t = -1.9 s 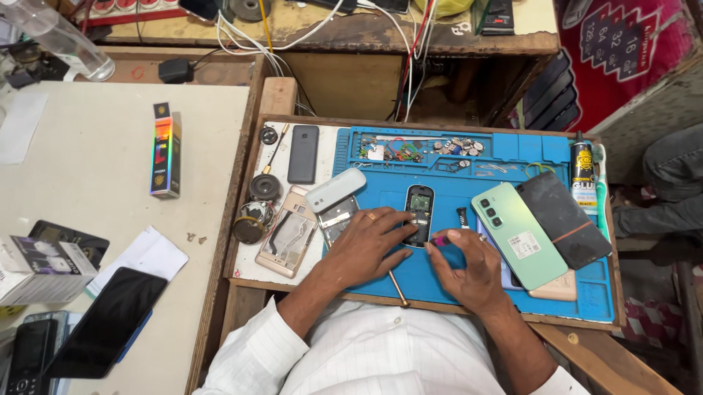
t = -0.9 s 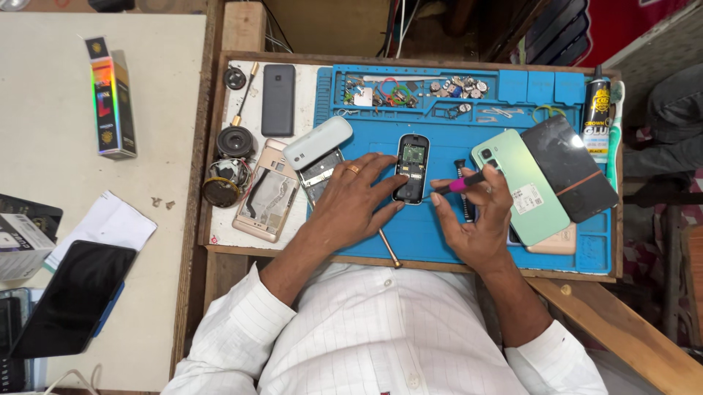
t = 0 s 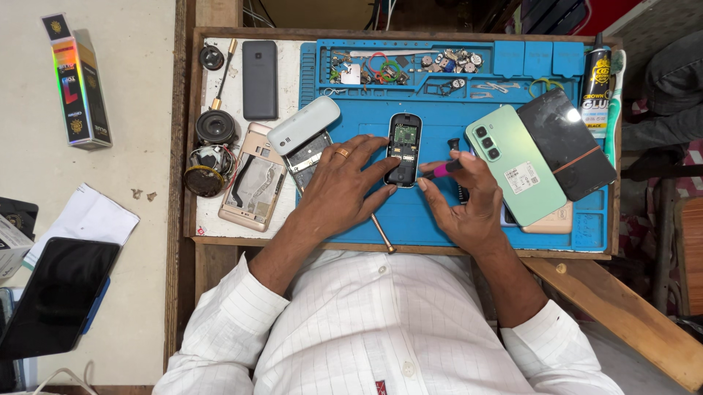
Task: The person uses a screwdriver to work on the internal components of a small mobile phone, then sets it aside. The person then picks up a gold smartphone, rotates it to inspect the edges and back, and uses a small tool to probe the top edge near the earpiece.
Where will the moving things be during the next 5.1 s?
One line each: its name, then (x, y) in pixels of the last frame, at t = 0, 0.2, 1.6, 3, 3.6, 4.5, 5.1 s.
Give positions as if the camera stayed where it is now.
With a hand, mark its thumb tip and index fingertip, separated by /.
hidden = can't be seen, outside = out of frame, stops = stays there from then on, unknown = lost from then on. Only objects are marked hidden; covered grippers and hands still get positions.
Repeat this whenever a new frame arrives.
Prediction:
small keypad phone body: (403, 149) (404, 150) (396, 149) (398, 165) stops
white and black screwdriver: (461, 184) (461, 184) (462, 176) (456, 172) (432, 193) stops
left hand: (393, 192)/(394, 161) (393, 192)/(394, 162) (390, 190)/(390, 161) (389, 209)/(394, 176) stops
right hand: (422, 180)/(464, 152) (421, 181)/(458, 160) (459, 169)/(473, 159) (433, 186)/(487, 147) (415, 199)/(443, 177) (412, 202)/(435, 182) (412, 201)/(440, 182)

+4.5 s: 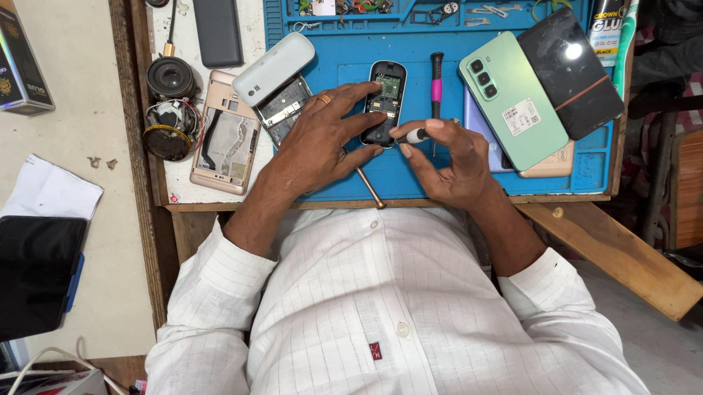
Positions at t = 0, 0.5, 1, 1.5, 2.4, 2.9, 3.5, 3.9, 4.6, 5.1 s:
white and black screwdriver: (416, 135) (415, 134) (423, 124) (433, 122) (412, 132) (419, 126) (429, 118) (425, 130) (417, 131) (415, 132)
right hand: (400, 146)/(424, 117) (400, 145)/(430, 117) (399, 137)/(438, 96) (413, 133)/(458, 92) (388, 139)/(422, 117) (394, 138)/(432, 105) (408, 135)/(448, 92) (406, 140)/(442, 110) (391, 139)/(427, 116) (390, 145)/(422, 116)

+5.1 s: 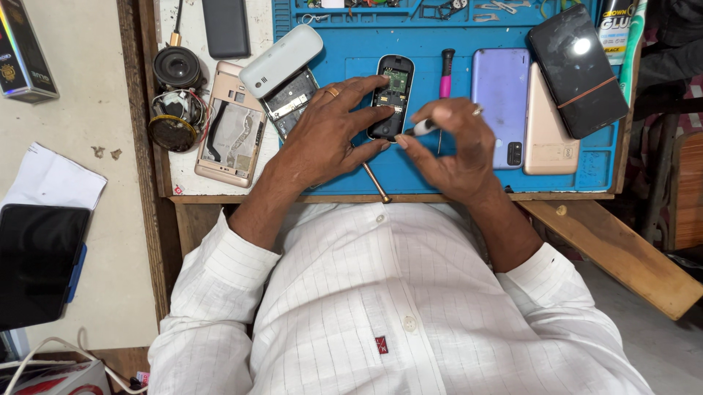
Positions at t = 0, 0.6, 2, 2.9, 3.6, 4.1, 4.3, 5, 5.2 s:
white and black screwdriver: (423, 126) (426, 127) (411, 126) (438, 113) (429, 118) (417, 117) (422, 118) (428, 114) (444, 109)
left hand: (385, 150)/(386, 114) (385, 150)/(386, 116) (381, 140)/(383, 103) (384, 146)/(385, 109) (385, 147)/(383, 109) (385, 148)/(384, 110) (387, 147)/(386, 110) (375, 148)/(383, 105) (361, 140)/(380, 104)
right hand: (397, 140)/(432, 109) (401, 140)/(440, 114) (398, 135)/(422, 111) (417, 126)/(472, 82) (407, 127)/(446, 89) (392, 127)/(423, 96) (398, 129)/(431, 96) (410, 131)/(449, 91) (422, 117)/(471, 85)

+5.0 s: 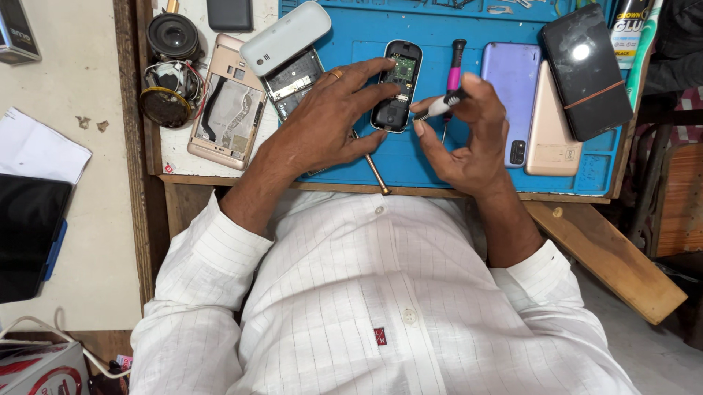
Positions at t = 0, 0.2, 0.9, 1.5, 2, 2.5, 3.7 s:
small keypad phone body: (397, 86) (398, 76) (386, 97) stops
white and black screwdriver: (439, 105) (456, 101) (463, 92) (478, 92) (462, 103) (451, 104) (455, 102)
left hand: (380, 137)/(392, 94) (366, 129)/(388, 92) (377, 126)/(395, 77) (386, 120)/(391, 77) (384, 119)/(390, 78) (383, 121)/(388, 80) (356, 118)/(384, 49)
right hand: (418, 122)/(464, 82) (432, 108)/(488, 77) (438, 100)/(506, 58) (451, 103)/(521, 62) (436, 112)/(491, 74) (420, 112)/(471, 81) (435, 112)/(484, 71)

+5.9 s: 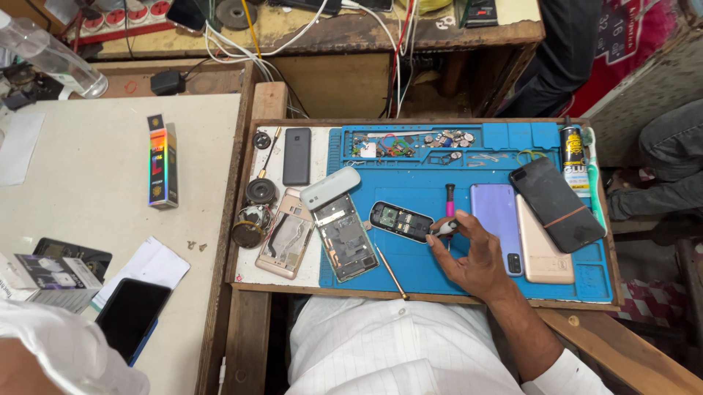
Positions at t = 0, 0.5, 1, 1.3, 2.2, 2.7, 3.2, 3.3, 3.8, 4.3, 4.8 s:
pale grey phone back cover: (331, 188) (331, 188) (331, 188) (331, 188) (331, 188) (331, 188) (331, 188) (331, 188) (331, 188) (320, 182) (312, 180)
right hand: (430, 240)/(458, 210) (432, 239)/(459, 210) (430, 235)/(457, 205) (432, 236)/(461, 211) (436, 236)/(462, 214) (442, 234)/(471, 206) (442, 233)/(476, 202) stops

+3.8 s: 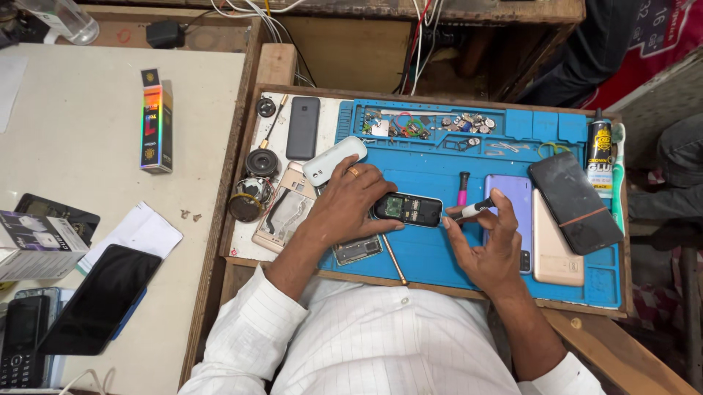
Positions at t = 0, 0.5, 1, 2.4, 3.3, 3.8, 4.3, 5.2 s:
small keypad phone body: (408, 208) (409, 207) (409, 208) (423, 223) (404, 199) (427, 211) (438, 220) (444, 221)
white and black screwdriver: (470, 211) (468, 212) (465, 213) (450, 189) (438, 196) (432, 199) stops
pale grey phone back cover: (334, 160) (323, 157) (315, 155) (424, 220) (470, 207) (433, 228) (422, 221) (425, 224)
left hand: (400, 230)/(390, 191) (404, 215)/(378, 175) (401, 207)/(384, 173) (417, 240)/(431, 205) (420, 206)/(405, 187) (424, 190)/(442, 189) (438, 211)/(445, 180) (455, 230)/(453, 189)
right hand: (448, 220)/(493, 189) (449, 221)/(493, 191) (449, 222)/(492, 192) (451, 231)/(454, 196) (495, 209)/(504, 199) (432, 252)/(451, 237) (417, 259)/(442, 222) (413, 273)/(450, 197)

